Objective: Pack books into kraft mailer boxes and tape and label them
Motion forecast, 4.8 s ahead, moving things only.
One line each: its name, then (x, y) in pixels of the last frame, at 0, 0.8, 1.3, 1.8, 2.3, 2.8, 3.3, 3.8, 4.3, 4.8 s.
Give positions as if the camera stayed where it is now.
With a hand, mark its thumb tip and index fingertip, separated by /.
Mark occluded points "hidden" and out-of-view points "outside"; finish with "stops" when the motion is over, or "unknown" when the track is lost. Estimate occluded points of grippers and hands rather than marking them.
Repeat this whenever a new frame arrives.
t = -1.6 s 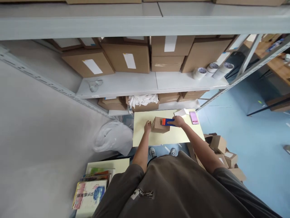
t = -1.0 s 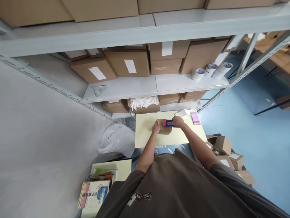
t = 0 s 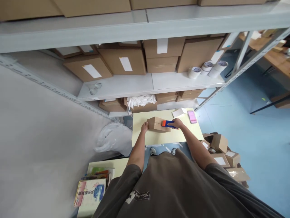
small kraft mailer box: (158, 125) (167, 127) (172, 128) (159, 124) (159, 125) (159, 124) (159, 124) (161, 117) (161, 120) (161, 120)
orange and blue tape dispenser: (168, 124) (172, 125) (196, 129) (165, 121) (164, 122) (170, 125) (181, 127) stops
left hand: (147, 121)/(148, 123) (160, 124)/(159, 124) (164, 123)/(163, 123) (152, 121)/(151, 120) (152, 119)/(153, 119) (154, 119)/(153, 119) (153, 119)/(152, 119) (156, 122)/(153, 118) (156, 127)/(151, 122) (171, 114)/(172, 110)
right hand: (168, 124)/(172, 125) (170, 127)/(175, 125) (195, 130)/(200, 130) (164, 123)/(170, 122) (163, 123)/(168, 121) (170, 126)/(173, 123) (174, 127)/(174, 126) (165, 126)/(166, 121) (168, 131)/(169, 126) (183, 111)/(182, 112)

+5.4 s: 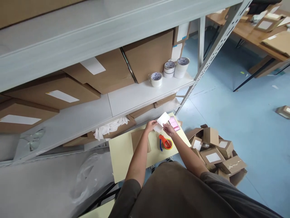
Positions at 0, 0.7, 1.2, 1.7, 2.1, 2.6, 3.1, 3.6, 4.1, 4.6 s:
white adhesive label: (163, 120) (156, 132) (158, 128) (149, 145) (131, 144) (133, 143) (143, 152) (143, 153) (142, 154) (142, 155)
left hand: (158, 122)/(158, 122) (158, 132)/(156, 130) (159, 127)/(156, 124) (148, 146)/(146, 142) (133, 151)/(132, 151) (136, 147)/(137, 146) (142, 153)/(142, 150) (141, 154)/(142, 151) (142, 153)/(142, 151) (139, 153)/(141, 151)
right hand: (162, 124)/(166, 125) (160, 130)/(162, 129) (166, 124)/(167, 125) (148, 140)/(141, 140) (142, 146)/(141, 144) (143, 151)/(144, 151) (142, 152)/(143, 153) (141, 153)/(142, 154) stops

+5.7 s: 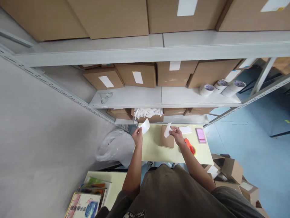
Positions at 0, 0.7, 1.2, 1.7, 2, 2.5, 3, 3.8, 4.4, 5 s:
small kraft mailer box: (167, 137) (167, 137) (167, 137) (167, 137) (167, 137) (167, 137) (159, 132) (192, 135) (215, 169) (215, 169)
white adhesive label: (145, 126) (127, 130) (160, 131) (168, 133) (167, 135) (167, 135) (154, 131) hidden hidden hidden
left hand: (141, 127)/(142, 128) (127, 135)/(130, 135) (160, 141)/(158, 135) (165, 137)/(165, 139) (165, 139)/(162, 140) (167, 137)/(167, 131) (158, 141)/(155, 135) (197, 149)/(194, 139) (249, 180)/(243, 167) (201, 149)/(200, 141)
right hand: (170, 132)/(171, 129) (140, 118)/(142, 119) (162, 135)/(163, 137) (171, 138)/(172, 135) (169, 140)/(171, 136) (174, 145)/(176, 141) (162, 141)/(165, 138) (204, 158)/(207, 153) (288, 210)/(289, 206) (223, 156)/(223, 148)

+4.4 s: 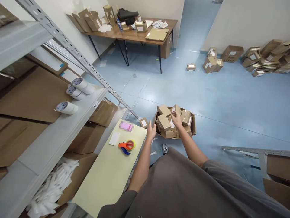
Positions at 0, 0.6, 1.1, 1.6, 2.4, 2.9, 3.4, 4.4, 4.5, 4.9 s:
orange and blue tape dispenser: (126, 147) (126, 147) (126, 147) (126, 146) (126, 144) (100, 159) (86, 170) (66, 155) (66, 155) (64, 146)
left hand: (155, 124)/(150, 120) (117, 152)/(113, 147) (84, 188)/(80, 185) (115, 175)/(112, 172) (115, 174)/(115, 170) (70, 192)/(73, 184) (52, 197)/(60, 193) (16, 193)/(27, 185) (13, 196)/(25, 186) (29, 188)/(11, 193)
right hand: (171, 115)/(172, 111) (130, 136)/(128, 130) (102, 165)/(98, 159) unknown

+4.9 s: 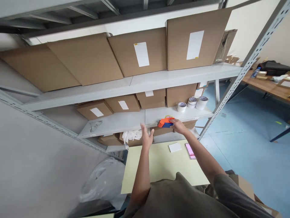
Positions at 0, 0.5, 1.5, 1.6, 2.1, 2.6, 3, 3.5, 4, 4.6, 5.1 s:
orange and blue tape dispenser: (166, 122) (170, 115) stops
cream book with blue cover picture: outside outside outside outside outside outside outside (121, 185) (161, 155) (151, 147) (153, 144)
left hand: (152, 129)/(147, 123) (143, 142)/(138, 136) outside/(116, 207) outside/(113, 214) outside outside outside (111, 214)/(112, 195) (155, 165)/(153, 158) (145, 159)/(146, 147) (147, 155)/(145, 144)
right hand: (171, 126)/(168, 122) (173, 119)/(171, 114) (138, 184)/(134, 177) (134, 190)/(130, 183) outside outside outside (128, 195)/(128, 183) (169, 167)/(169, 157) (159, 155)/(159, 146) (152, 158)/(152, 149)

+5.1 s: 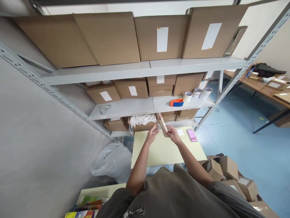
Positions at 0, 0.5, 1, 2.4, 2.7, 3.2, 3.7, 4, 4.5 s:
orange and blue tape dispenser: (177, 102) (177, 102) (177, 102) (177, 102) (177, 102) (177, 102) (177, 101) (177, 105) (181, 138)
cream book with blue cover picture: (163, 124) (158, 125) (156, 133) hidden (140, 137) stops
left hand: (160, 131)/(156, 123) (154, 133)/(155, 126) (152, 138)/(150, 134) unknown
right hand: (165, 133)/(164, 126) (167, 130)/(166, 125) (162, 139)/(164, 135) (147, 139)/(149, 136) (169, 127)/(169, 124) (181, 108)/(180, 104) (177, 104)/(177, 103) (179, 109)/(178, 108) (183, 141)/(181, 140)

